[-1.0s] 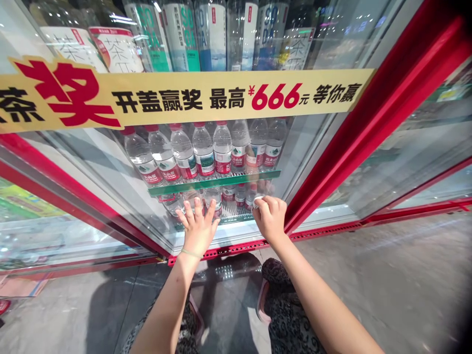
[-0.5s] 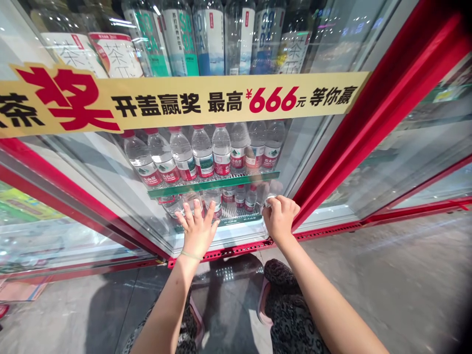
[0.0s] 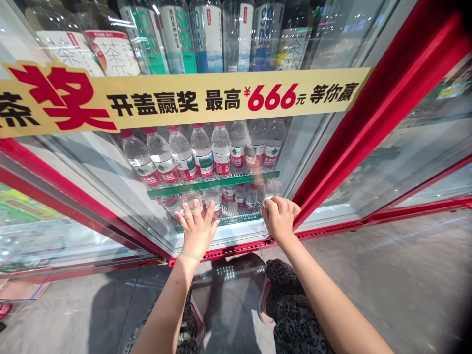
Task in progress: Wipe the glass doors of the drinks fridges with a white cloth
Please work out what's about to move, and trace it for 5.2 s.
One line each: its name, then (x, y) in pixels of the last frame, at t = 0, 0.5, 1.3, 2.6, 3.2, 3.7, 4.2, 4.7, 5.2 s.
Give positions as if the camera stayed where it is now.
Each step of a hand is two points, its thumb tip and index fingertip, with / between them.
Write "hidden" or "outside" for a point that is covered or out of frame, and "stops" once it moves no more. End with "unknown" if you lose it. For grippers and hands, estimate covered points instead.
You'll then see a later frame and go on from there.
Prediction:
small white cloth: (266, 201) (277, 199) (269, 205) (278, 202) (281, 201) (272, 204) (279, 201) (271, 203) (274, 201)
left hand: (216, 221)/(212, 201) (215, 222)/(212, 201) (216, 221)/(213, 201) (242, 218)/(244, 198) stops
right hand: (269, 206)/(265, 201) (279, 207)/(272, 199) (274, 208)/(267, 201) (282, 206)/(276, 199) (281, 208)/(276, 200) (275, 210)/(269, 204) (279, 209)/(273, 200) stops

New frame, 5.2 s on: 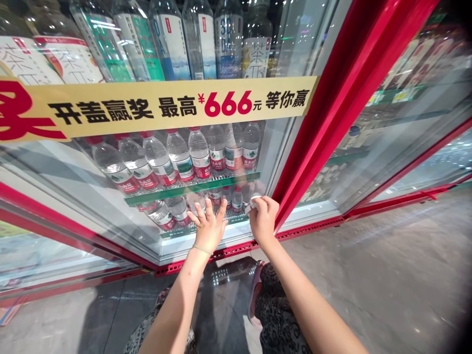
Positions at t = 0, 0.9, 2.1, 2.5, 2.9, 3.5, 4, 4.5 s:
small white cloth: (252, 203) (247, 210) (240, 210) (249, 206) (260, 203) (242, 208) (249, 209) (243, 211)
right hand: (254, 211)/(249, 201) (251, 213)/(246, 205) (245, 216)/(242, 207) (252, 215)/(250, 204) (259, 211)/(258, 201) (246, 216)/(242, 206) stops

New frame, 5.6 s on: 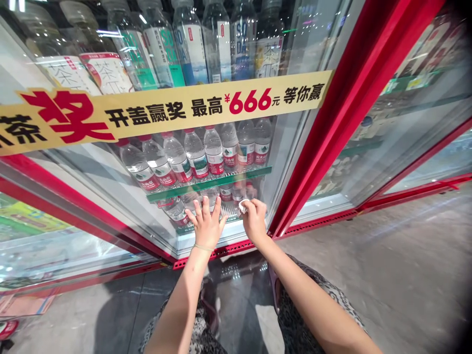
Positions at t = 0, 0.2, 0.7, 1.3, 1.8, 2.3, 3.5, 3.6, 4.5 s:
small white cloth: (243, 206) (252, 206) (246, 204) (246, 206) (246, 202) (238, 207) (236, 202) (228, 207) (228, 203)
left hand: (226, 216)/(218, 198) (226, 217)/(218, 197) (226, 217)/(220, 197) (226, 216)/(219, 198) (226, 217)/(219, 198) (225, 218)/(219, 198) (211, 218)/(200, 200) stops
right hand: (250, 211)/(245, 202) (255, 212)/(251, 201) (251, 210)/(246, 201) (252, 210)/(247, 199) (248, 210)/(242, 201) (242, 210)/(234, 207) (240, 209)/(231, 202) (234, 210)/(225, 206) (232, 208)/(225, 202)

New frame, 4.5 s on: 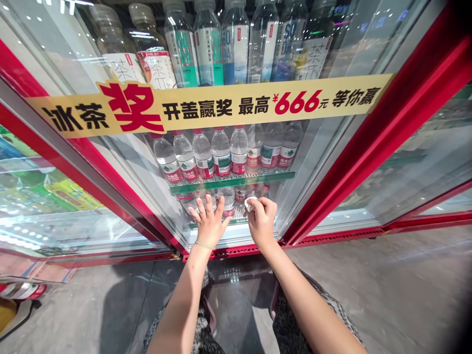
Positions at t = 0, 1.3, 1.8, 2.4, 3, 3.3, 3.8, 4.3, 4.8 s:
small white cloth: (249, 204) (240, 208) (249, 205) (248, 205) (248, 209) (247, 207) (239, 211) stops
left hand: (228, 218)/(221, 197) (227, 218)/(219, 197) (228, 218)/(220, 197) (228, 218)/(220, 197) (228, 218)/(219, 196) (228, 218)/(220, 197) (227, 218)/(221, 197) (217, 219)/(209, 200) (211, 219)/(198, 201)
right hand: (253, 209)/(246, 202) (245, 212)/(238, 206) (251, 210)/(245, 203) (251, 212)/(244, 204) (253, 212)/(247, 205) (248, 210)/(245, 205) (244, 213)/(238, 210) stops

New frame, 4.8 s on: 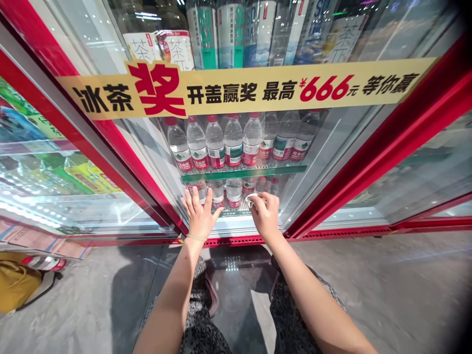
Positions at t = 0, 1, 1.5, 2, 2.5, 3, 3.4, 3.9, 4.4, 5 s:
small white cloth: (251, 200) (233, 198) (236, 201) (249, 194) (233, 199) (242, 199) (244, 199) (242, 198) (234, 200) (225, 205)
right hand: (253, 203)/(247, 198) (237, 206)/(233, 199) (239, 205)/(236, 199) (249, 200)/(247, 192) (240, 204)/(235, 199) (245, 202)/(241, 199) (247, 203)/(242, 199) (247, 203)/(241, 199) (236, 209)/(228, 203) (236, 209)/(228, 202)

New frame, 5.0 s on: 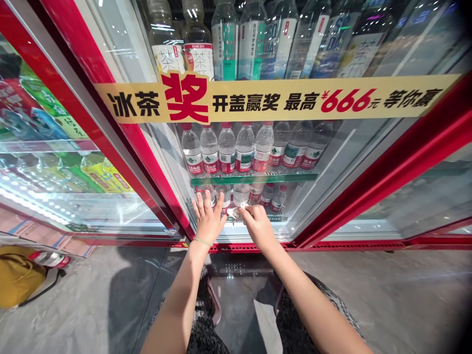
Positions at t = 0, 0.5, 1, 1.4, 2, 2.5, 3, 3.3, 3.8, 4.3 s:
small white cloth: (236, 210) (233, 209) (229, 210) (240, 206) (227, 201) (223, 210) (232, 202) (230, 202) (222, 205) (225, 205)
left hand: (226, 213)/(222, 193) (225, 214)/(222, 194) (224, 215)/(222, 194) (225, 213)/(222, 194) (209, 220)/(206, 201) (206, 226)/(205, 205) (208, 226)/(206, 205) stops
right hand: (247, 215)/(238, 207) (246, 213)/(238, 208) (240, 213)/(233, 208) (250, 207)/(242, 203) (230, 210)/(222, 205) (226, 215)/(220, 212) (233, 211)/(227, 207) (232, 212)/(224, 206) (228, 213)/(220, 207) (229, 213)/(221, 206)

